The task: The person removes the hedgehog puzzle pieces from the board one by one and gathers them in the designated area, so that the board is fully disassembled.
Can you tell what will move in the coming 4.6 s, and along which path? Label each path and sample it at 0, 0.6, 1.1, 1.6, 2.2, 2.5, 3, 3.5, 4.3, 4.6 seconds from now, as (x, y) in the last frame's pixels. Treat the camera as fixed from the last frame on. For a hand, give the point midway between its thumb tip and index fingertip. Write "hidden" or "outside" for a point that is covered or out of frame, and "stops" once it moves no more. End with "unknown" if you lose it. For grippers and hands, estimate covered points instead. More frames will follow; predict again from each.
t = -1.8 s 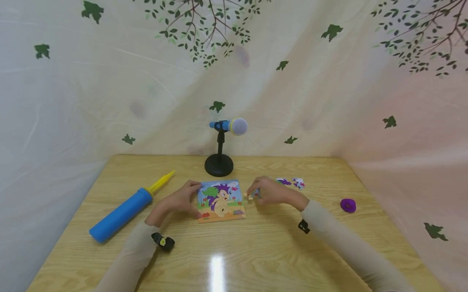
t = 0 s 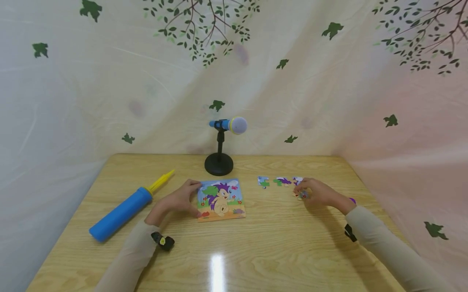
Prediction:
right hand: (300, 196) (262, 195) (226, 199) (220, 202) (218, 201) (219, 202) (218, 202) (218, 201) (219, 199) (221, 197)

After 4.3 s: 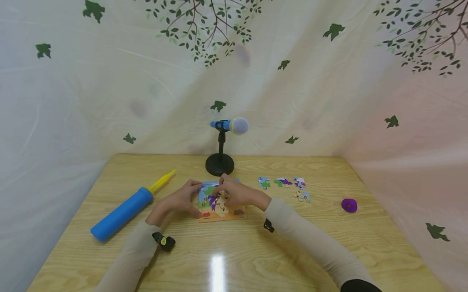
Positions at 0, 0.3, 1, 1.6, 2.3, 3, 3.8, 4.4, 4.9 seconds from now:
puzzle piece with hedgehog face and body: (222, 197) (225, 195) (251, 191) (280, 194) (288, 196) stops
right hand: (220, 199) (222, 197) (248, 190) (277, 193) (284, 195) (281, 192) (233, 197) (209, 202) (208, 204)

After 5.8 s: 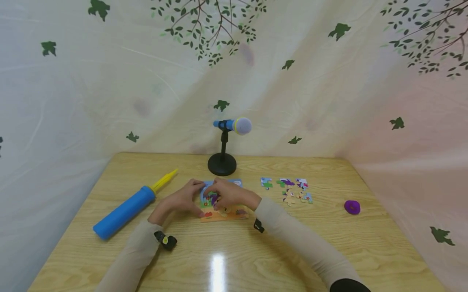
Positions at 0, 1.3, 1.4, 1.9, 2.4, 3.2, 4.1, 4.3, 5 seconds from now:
puzzle piece with purple spines and greenery: (210, 199) (212, 197) (212, 197) (212, 197) (213, 195) (244, 193) (267, 196) stops
right hand: (209, 203) (211, 200) (211, 200) (211, 201) (213, 201) (239, 194) (265, 198) stops

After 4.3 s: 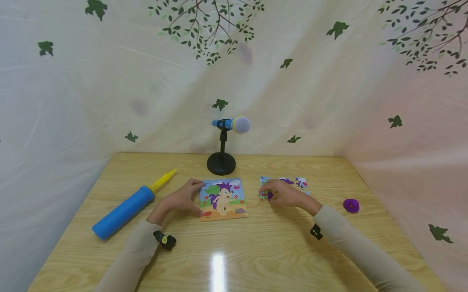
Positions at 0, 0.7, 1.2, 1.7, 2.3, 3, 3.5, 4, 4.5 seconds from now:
right hand: (265, 197) (266, 197) (253, 200) (235, 206) (231, 209) stops

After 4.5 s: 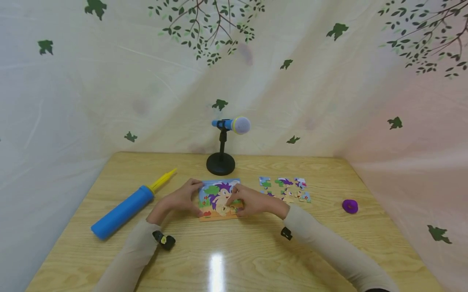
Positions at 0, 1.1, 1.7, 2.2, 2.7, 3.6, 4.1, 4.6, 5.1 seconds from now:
orange corner puzzle piece with gray rock: (236, 205) (280, 204) (299, 209) (308, 211) stops
right hand: (233, 211) (275, 205) (296, 209) (303, 212) (305, 215) (304, 213) (285, 207) (249, 207) (224, 210)

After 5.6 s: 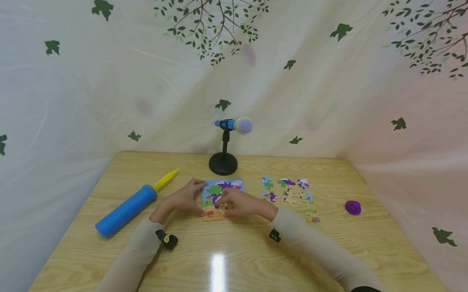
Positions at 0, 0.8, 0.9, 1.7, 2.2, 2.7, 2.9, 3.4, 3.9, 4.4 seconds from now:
orange puzzle piece with hedgehog feet: (224, 211) (223, 211) (223, 211) (223, 211) (223, 211) (223, 210) (223, 210) (223, 210) (224, 210) (235, 209)
right hand: (220, 211) (219, 211) (219, 212) (219, 212) (219, 212) (220, 211) (220, 211) (221, 211) (222, 212) (234, 212)

